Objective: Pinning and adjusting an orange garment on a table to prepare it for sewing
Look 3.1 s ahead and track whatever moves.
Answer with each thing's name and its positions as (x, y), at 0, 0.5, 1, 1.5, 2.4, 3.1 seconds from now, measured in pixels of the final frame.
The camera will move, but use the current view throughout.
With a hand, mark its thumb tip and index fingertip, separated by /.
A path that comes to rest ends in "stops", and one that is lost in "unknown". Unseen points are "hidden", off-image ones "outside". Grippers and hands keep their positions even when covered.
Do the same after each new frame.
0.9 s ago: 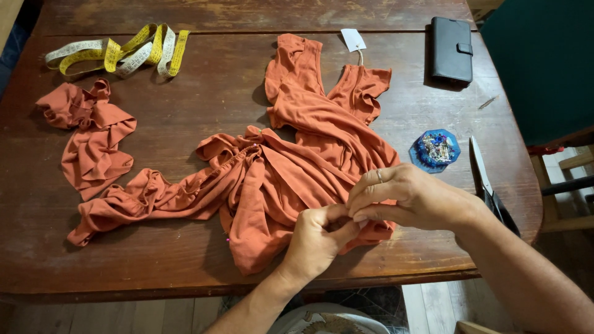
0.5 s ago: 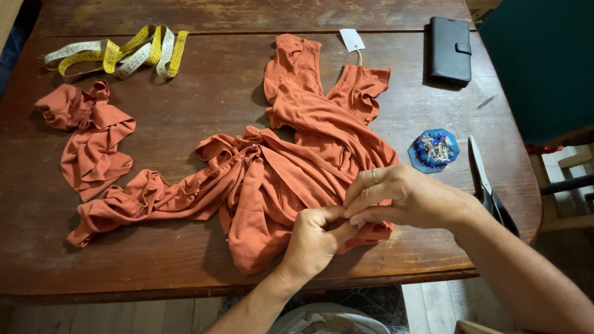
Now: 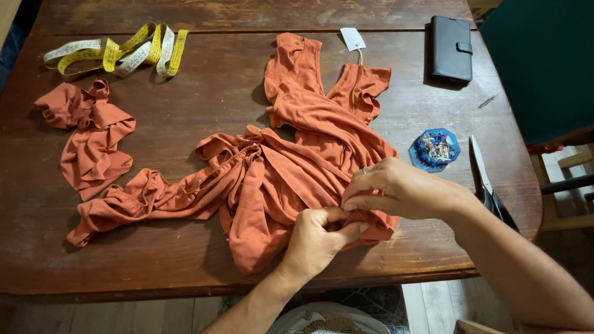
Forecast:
left hand: (368, 226)/(369, 219) (365, 224)/(367, 220) (368, 228)/(371, 222) (369, 228)/(369, 223) (351, 215)/(353, 212) (359, 222)/(360, 229)
right hand: (348, 206)/(344, 205) (346, 207)/(341, 205) (350, 212)/(343, 208) (358, 211)/(349, 208) (374, 238)/(383, 226) (360, 245)/(341, 214)

